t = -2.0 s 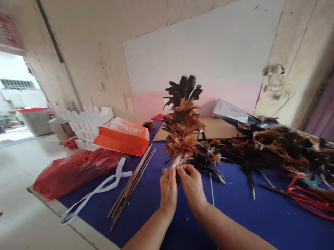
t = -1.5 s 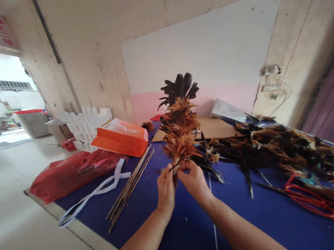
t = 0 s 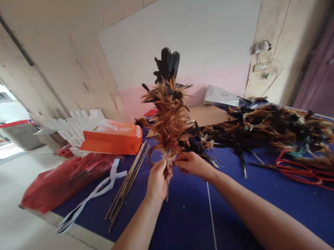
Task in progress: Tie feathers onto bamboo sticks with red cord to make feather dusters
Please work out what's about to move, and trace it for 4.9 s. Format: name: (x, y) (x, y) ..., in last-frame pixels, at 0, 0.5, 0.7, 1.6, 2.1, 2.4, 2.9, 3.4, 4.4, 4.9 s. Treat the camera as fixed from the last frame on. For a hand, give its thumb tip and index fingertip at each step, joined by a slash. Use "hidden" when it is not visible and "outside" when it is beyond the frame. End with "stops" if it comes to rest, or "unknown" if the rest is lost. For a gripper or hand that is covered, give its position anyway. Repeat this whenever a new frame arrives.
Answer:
brown and black feather duster on bamboo stick: (169, 122) (173, 119) (170, 121) (202, 117) (173, 123) (179, 124) (172, 135) (170, 143) (174, 148) (182, 155)
left hand: (167, 158)/(169, 162) (167, 158)/(169, 166) (166, 158)/(168, 165) (175, 169)/(176, 174) (170, 164)/(173, 167) (173, 166)/(175, 168) (171, 160)/(172, 165) (172, 161)/(171, 166) (174, 167)/(175, 168) (184, 172)/(183, 179)
right hand: (176, 164)/(176, 168) (172, 161)/(171, 168) (171, 165)/(170, 171) (170, 166)/(170, 170) (177, 161)/(177, 167) (177, 159)/(183, 166) (178, 158)/(176, 162) (176, 162)/(177, 167) (184, 169)/(183, 167) (187, 175)/(186, 178)

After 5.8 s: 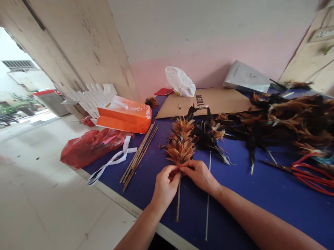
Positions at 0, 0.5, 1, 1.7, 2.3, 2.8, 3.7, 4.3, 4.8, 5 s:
brown and black feather duster on bamboo stick: (181, 149) (179, 150) (179, 150) (179, 150) (177, 149) (177, 150) (174, 149) (171, 149) stops
left hand: (181, 173)/(182, 170) (179, 172)/(180, 170) (178, 171)/(180, 173) (177, 171)/(179, 172) (178, 170)/(178, 169) (178, 170)/(179, 171) (178, 170)/(177, 168) (174, 169)/(174, 171) (175, 169)/(175, 170) (176, 171)/(177, 170)

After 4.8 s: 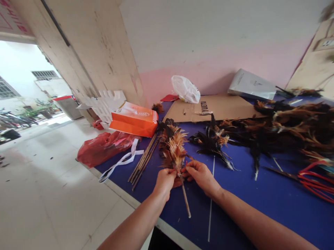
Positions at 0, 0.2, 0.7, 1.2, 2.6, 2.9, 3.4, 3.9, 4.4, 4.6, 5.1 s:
brown and black feather duster on bamboo stick: (175, 153) (174, 153) (181, 150) (206, 144) (197, 149) (196, 150) (196, 148) (198, 147) (195, 147) (195, 147) (184, 139)
left hand: (179, 171)/(180, 172) (180, 173)/(181, 172) (181, 175)/(181, 174) (180, 171)/(181, 172) (177, 168)/(175, 170) (176, 169)/(174, 170) (175, 167)/(173, 169) (177, 167)/(178, 168) (178, 167)/(178, 169) (177, 168)/(177, 170) (174, 164)/(172, 167)
right hand: (187, 168)/(186, 169) (187, 165)/(188, 168) (186, 165)/(188, 168) (185, 167)/(182, 170) (180, 172)/(178, 169) (178, 176)/(174, 176) (182, 173)/(182, 175) (184, 172)/(182, 175) (183, 170)/(181, 172) (182, 169)/(180, 172) (185, 166)/(190, 168)

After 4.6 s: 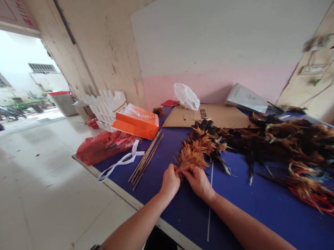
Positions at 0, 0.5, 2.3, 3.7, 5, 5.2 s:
brown and black feather duster on bamboo stick: (196, 150) (187, 142) (245, 168) (201, 153) (199, 158) (200, 157)
left hand: (179, 170)/(178, 171) (176, 165)/(174, 169) (183, 178)/(188, 185) (179, 173)/(182, 175) (181, 175)/(180, 172) (181, 174)/(179, 172)
right hand: (185, 171)/(182, 173) (188, 167)/(192, 170) (202, 161)/(202, 167) (183, 177)/(181, 180) (185, 177)/(183, 178) (185, 175)/(183, 176)

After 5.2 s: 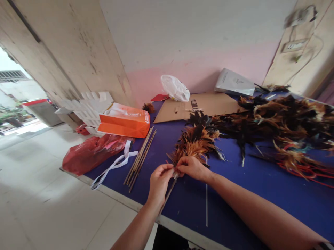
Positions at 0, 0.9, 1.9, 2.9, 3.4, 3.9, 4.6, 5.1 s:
left hand: (175, 169)/(173, 167) (179, 173)/(181, 171) (180, 170)/(180, 172) (181, 172)/(181, 173) (180, 168)/(178, 170) (180, 173)/(176, 170) (176, 170)/(180, 171) (176, 171)/(179, 172)

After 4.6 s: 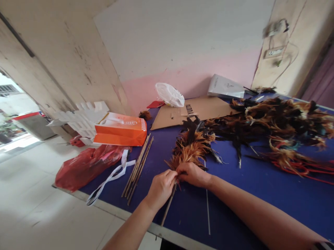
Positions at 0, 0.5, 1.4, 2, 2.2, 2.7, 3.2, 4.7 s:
brown and black feather duster on bamboo stick: (189, 152) (190, 152) (189, 152) (189, 152) (190, 152) (186, 152) (185, 151) (198, 113)
left hand: (175, 177)/(179, 178) (175, 178)/(179, 179) (174, 178)/(177, 181) (171, 183)/(172, 190) (171, 183)/(172, 189) (172, 185)/(172, 194) (170, 181)/(170, 182) (188, 148)/(192, 153)
right hand: (181, 177)/(177, 180) (182, 176)/(177, 179) (181, 175)/(176, 177) (183, 178)/(178, 176) (180, 176)/(180, 177) (184, 172)/(184, 175) (182, 170)/(182, 168) (194, 145)/(191, 144)

